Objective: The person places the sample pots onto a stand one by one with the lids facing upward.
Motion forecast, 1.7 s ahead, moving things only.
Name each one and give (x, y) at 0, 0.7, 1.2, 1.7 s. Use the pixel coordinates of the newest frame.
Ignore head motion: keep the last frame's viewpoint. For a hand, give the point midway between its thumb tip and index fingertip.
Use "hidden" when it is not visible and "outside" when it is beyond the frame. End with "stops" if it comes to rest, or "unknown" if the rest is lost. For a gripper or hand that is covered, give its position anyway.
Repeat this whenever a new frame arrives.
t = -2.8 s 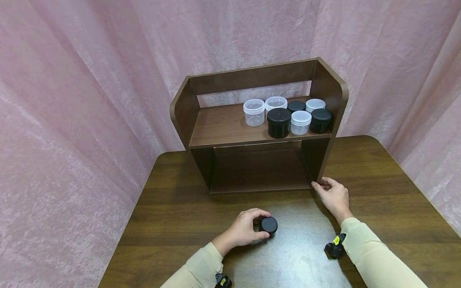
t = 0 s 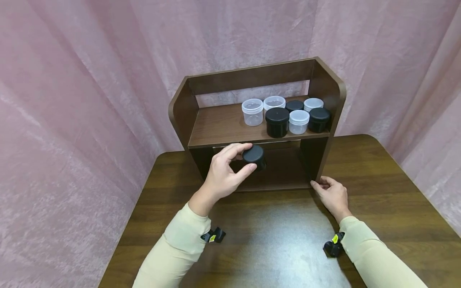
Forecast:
small black sample pot: (254, 157) (256, 125) stops
left hand: (252, 156) (254, 122) stops

